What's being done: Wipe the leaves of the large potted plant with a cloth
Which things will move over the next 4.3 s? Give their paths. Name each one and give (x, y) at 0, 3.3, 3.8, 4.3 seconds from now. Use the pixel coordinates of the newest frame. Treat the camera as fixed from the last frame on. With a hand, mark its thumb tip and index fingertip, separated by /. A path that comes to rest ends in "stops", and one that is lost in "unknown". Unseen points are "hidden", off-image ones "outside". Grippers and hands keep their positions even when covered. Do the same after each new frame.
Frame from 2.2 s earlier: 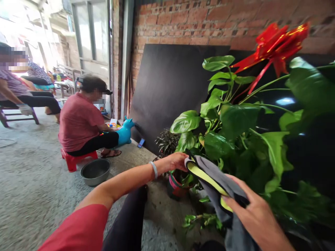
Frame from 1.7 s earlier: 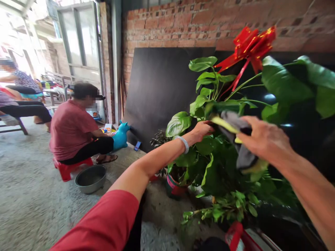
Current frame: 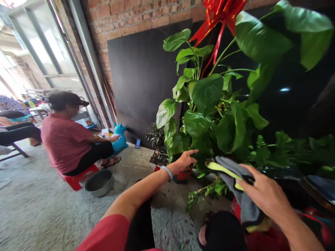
gray and yellow cloth: (238, 187) (192, 196) (226, 178) (217, 184)
left hand: (197, 163)/(200, 152) (182, 160)/(184, 153) unknown
right hand: (235, 174)/(235, 164) (194, 190)/(196, 185) (227, 176)/(236, 174) (217, 181)/(223, 179)

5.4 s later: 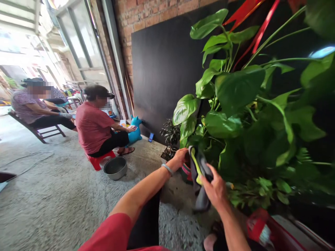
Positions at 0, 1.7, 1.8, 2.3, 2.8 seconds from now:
gray and yellow cloth: (200, 176) (233, 142) (240, 172) (227, 191) (211, 160)
right hand: (202, 172)/(205, 163) (239, 145)/(248, 131) (242, 166)/(246, 156) (227, 180)/(232, 168) (212, 162)/(218, 152)

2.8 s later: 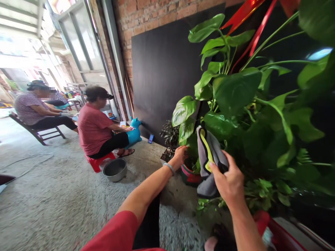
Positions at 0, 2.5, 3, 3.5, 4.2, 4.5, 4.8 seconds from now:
gray and yellow cloth: (210, 162) (195, 191) (188, 161) (188, 157) (199, 180) (218, 203) (227, 205)
left hand: (189, 148)/(187, 147) (179, 160)/(177, 159) (185, 155)/(183, 154) (182, 156)/(182, 157) (189, 168)/(189, 169) (193, 166)/(193, 167) (201, 156)/(202, 155)
right hand: (211, 163)/(217, 154) (196, 183)/(202, 182) (187, 156)/(194, 156) (187, 155)/(194, 154) (200, 175)/(206, 172) (216, 196)/(227, 192) (228, 202)/(240, 197)

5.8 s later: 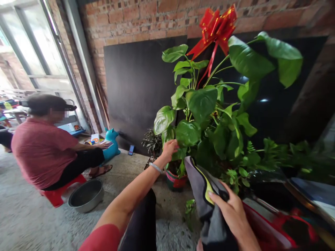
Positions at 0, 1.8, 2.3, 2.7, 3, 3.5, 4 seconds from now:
gray and yellow cloth: (209, 199) (227, 152) (229, 166) (237, 183) (249, 174) (220, 179) (213, 187)
right hand: (210, 185)/(211, 177) (229, 153)/(234, 146) (233, 164)/(237, 158) (238, 175)/(237, 166) (252, 166)/(253, 156) (222, 166)/(222, 158) (216, 175)/(217, 167)

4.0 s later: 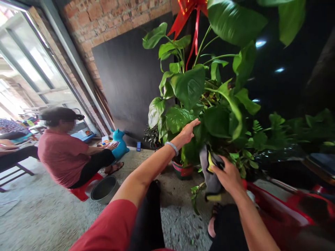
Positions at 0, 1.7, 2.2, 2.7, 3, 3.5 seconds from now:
gray and yellow cloth: (211, 173) (271, 173) (242, 187) (236, 127) (212, 167) (196, 186)
left hand: (198, 119)/(203, 121) (231, 150)/(230, 140) (218, 157)/(223, 152) (185, 129)/(187, 122) (176, 124)/(183, 123) (174, 133)/(181, 134)
right hand: (213, 160)/(215, 152) (271, 160)/(276, 155) (245, 177)/(250, 176) (232, 131)/(253, 110) (209, 152)/(217, 140) (196, 173)/(197, 161)

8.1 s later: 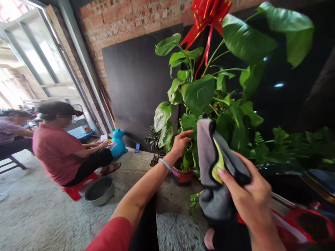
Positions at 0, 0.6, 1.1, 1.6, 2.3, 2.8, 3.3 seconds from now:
gray and yellow cloth: (217, 171) (242, 205) (238, 145) (230, 143) (220, 205) (326, 200) (281, 171)
left hand: (192, 140)/(193, 133) (206, 145)/(213, 136) unknown
right hand: (219, 165)/(227, 152) (245, 200)/(247, 189) (241, 145)/(251, 134) (232, 146)/(239, 139) (224, 192)/(226, 187) outside (284, 155)/(302, 149)

